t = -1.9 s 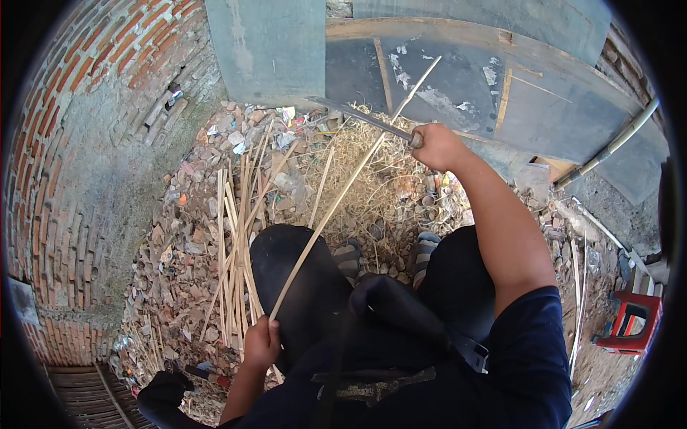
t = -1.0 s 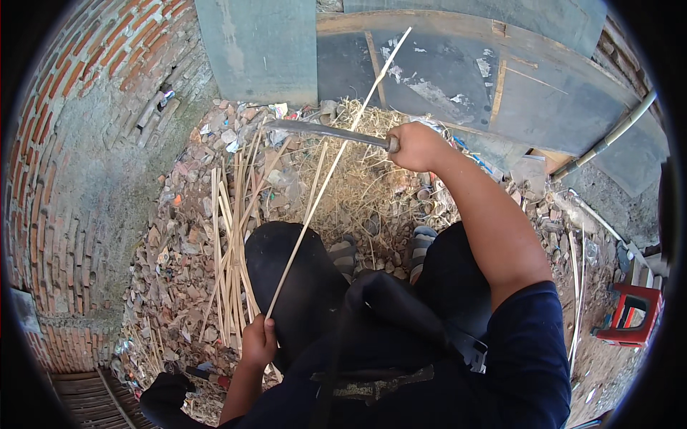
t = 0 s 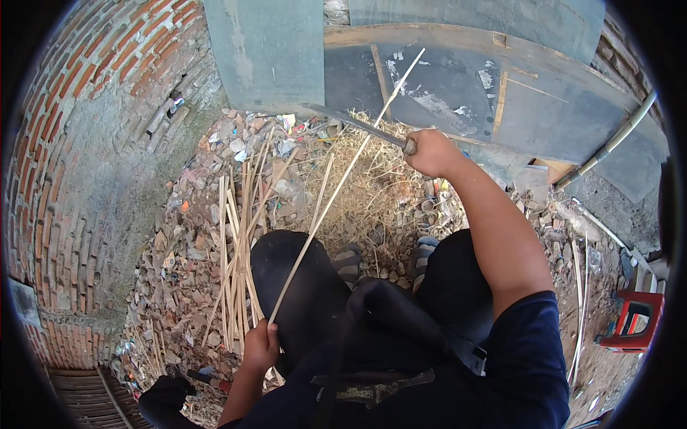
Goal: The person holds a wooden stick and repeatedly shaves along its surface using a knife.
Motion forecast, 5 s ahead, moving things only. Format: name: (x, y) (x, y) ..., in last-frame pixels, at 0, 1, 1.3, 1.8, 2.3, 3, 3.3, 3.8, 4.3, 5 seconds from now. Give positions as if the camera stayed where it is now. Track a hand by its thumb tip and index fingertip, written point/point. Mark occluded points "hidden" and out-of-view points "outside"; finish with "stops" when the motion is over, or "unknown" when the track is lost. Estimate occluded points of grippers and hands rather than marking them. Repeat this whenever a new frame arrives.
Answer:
long knife with wooden handle: (368, 129) (361, 131) (331, 171) (347, 138) (365, 127) (320, 187) (359, 132) (376, 109) (388, 93) (405, 74)
thin bamboo strip: (339, 186) (344, 189) (335, 178) (337, 181) (339, 184) (335, 173) (336, 182) (336, 179) (339, 169) (338, 160)
right hand: (413, 155)/(409, 150) (410, 158)/(408, 152) (387, 182)/(385, 178) (402, 163)/(397, 156) (412, 157)/(408, 151) (379, 189)/(380, 178) (407, 155)/(407, 150) (412, 146)/(409, 138) (418, 138)/(426, 131) (421, 123)/(433, 119)

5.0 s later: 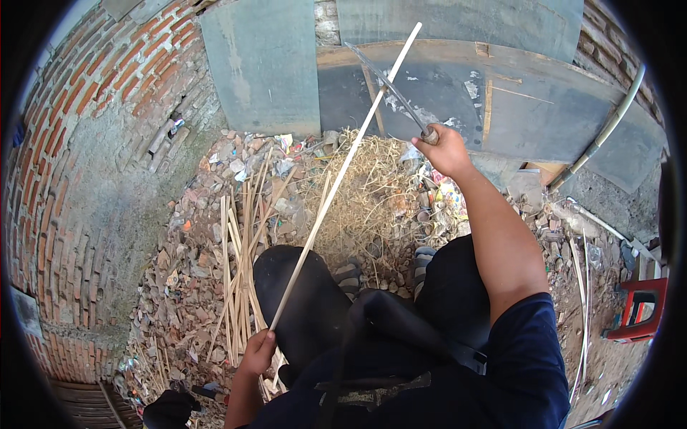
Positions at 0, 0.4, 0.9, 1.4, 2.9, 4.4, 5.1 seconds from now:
long knife with wooden handle: (397, 94) (403, 87) (368, 109) (318, 186) (325, 172) (349, 140) (328, 188)
thin bamboo strip: (338, 179) (307, 166) (295, 141) (378, 103) (365, 126) (355, 126) (370, 138)
left hand: (271, 333)/(273, 349) (265, 329)/(268, 336) (265, 312)/(269, 320) (312, 250)/(322, 262) (319, 254)/(323, 275) (305, 274)/(309, 292) (317, 274)/(314, 287)
right hand: (414, 140)/(425, 136) (414, 138)/(423, 132) (396, 151)/(405, 136) (386, 191)/(382, 176) (390, 177)/(385, 166) (394, 164)/(399, 156) (389, 196)/(384, 185)

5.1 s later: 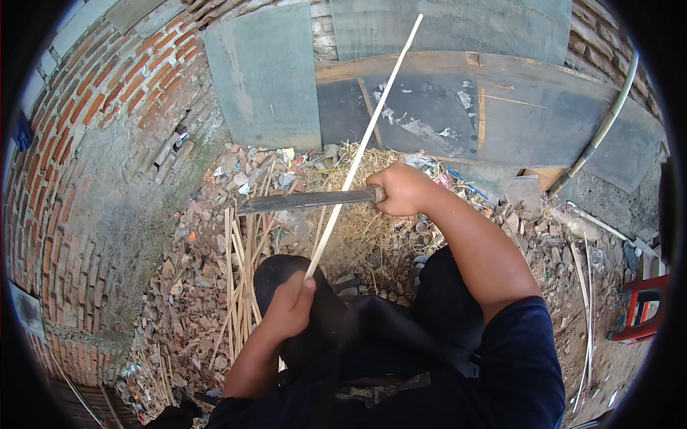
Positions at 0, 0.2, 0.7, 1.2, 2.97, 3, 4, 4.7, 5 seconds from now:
long knife with wooden handle: (322, 198) (308, 210) (320, 182) (334, 169) (312, 231) (316, 219) (319, 205) (325, 192) (344, 172)
thin bamboo strip: (361, 150) (356, 144) (351, 145) (347, 149) (329, 214) (329, 213) (326, 209) (336, 210) (339, 215)
left hand: (312, 281)/(309, 293) (305, 278)/(302, 289) (309, 272)/(304, 280) (298, 270)/(296, 271) (275, 341)/(273, 346) (275, 340)/(273, 346) (275, 338)/(273, 342) stops
right hand: (381, 205)/(375, 195) (372, 209)/(367, 200) (382, 196)/(379, 188) (387, 186)/(383, 180) (365, 227)/(362, 218) (367, 223)/(364, 215) (371, 216)/(369, 209) (375, 211)/(377, 202) (389, 193)/(392, 186)

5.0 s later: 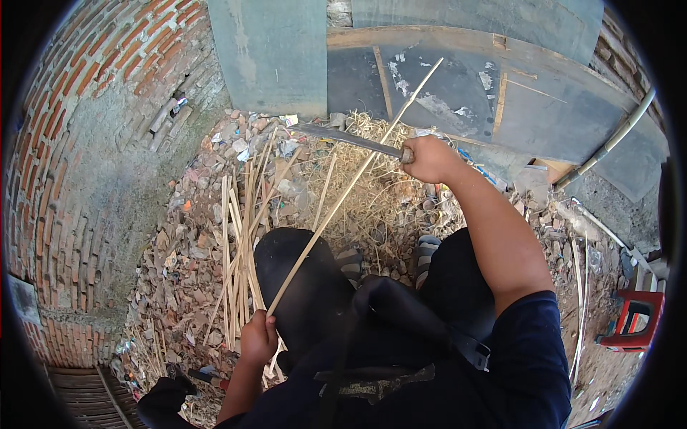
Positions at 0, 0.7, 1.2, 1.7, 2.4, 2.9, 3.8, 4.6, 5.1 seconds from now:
long knife with wooden handle: (360, 142) (369, 117) (335, 186) (338, 183) (337, 157) (333, 194) (333, 173) (327, 181) (320, 181)
thin bamboo strip: (350, 187) (338, 178) (335, 170) (348, 178) (333, 175) (343, 179) (338, 183) (341, 185) (338, 179)
right hand: (407, 168)/(410, 161) (403, 161)/(415, 149) (391, 194)/(389, 180) (393, 189)/(393, 176) (384, 180)/(385, 170) (391, 196)/(388, 185) (383, 190)/(383, 181) (379, 193)/(381, 186) (376, 194)/(375, 186)

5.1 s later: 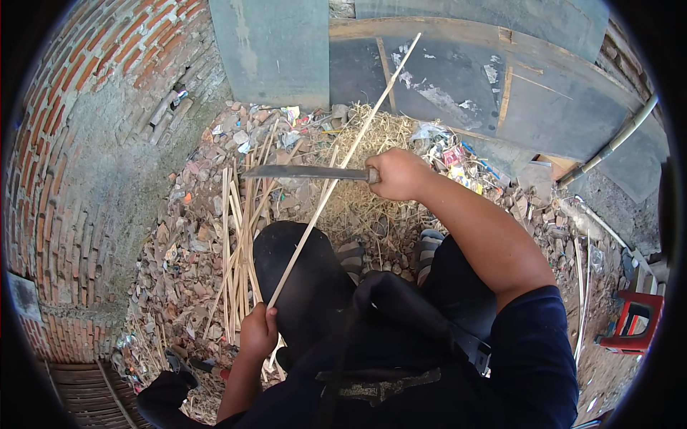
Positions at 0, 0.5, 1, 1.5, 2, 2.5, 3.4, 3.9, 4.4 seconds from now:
long knife with wooden handle: (320, 173) (322, 176) (343, 158) (329, 166) (316, 186) (318, 194) (328, 171) (348, 141) (332, 159)
right hand: (378, 187)/(377, 178) (379, 188)/(379, 179) (395, 175)/(396, 166) (385, 183)/(385, 174) (379, 186)/(376, 179) (381, 186)/(377, 178) (390, 177)/(387, 167) (404, 161)/(405, 153) (390, 175)/(391, 167)

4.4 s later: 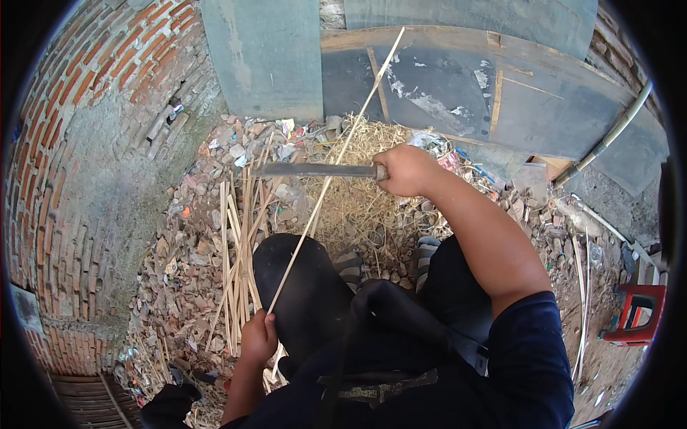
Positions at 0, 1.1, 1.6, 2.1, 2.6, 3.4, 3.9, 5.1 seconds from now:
long knife with wooden handle: (327, 171) (397, 101) (465, 122) (536, 307) (509, 276) (506, 276) (524, 187) hidden
thin bamboo strip: (332, 173) (254, 241) hidden hidden hidden hidden hidden hidden
thin bamboo strip: hidden hidden hidden (518, 337) (514, 330) (517, 344) (531, 256) outside
left hand: (271, 313)/(268, 323) (263, 349)/(258, 350) (290, 362)/(288, 363) (286, 336)/(283, 336) (277, 331)/(275, 332) (262, 323)/(267, 328) (241, 229)/(243, 224) (339, 155)/(338, 152)
right hand: (385, 184)/(385, 176) (428, 145)/(437, 137) (487, 166)/(493, 155) (525, 328)/(530, 327) (506, 303)/(507, 302) (505, 300)/(509, 302) (527, 229)/(535, 224) outside/(569, 8)

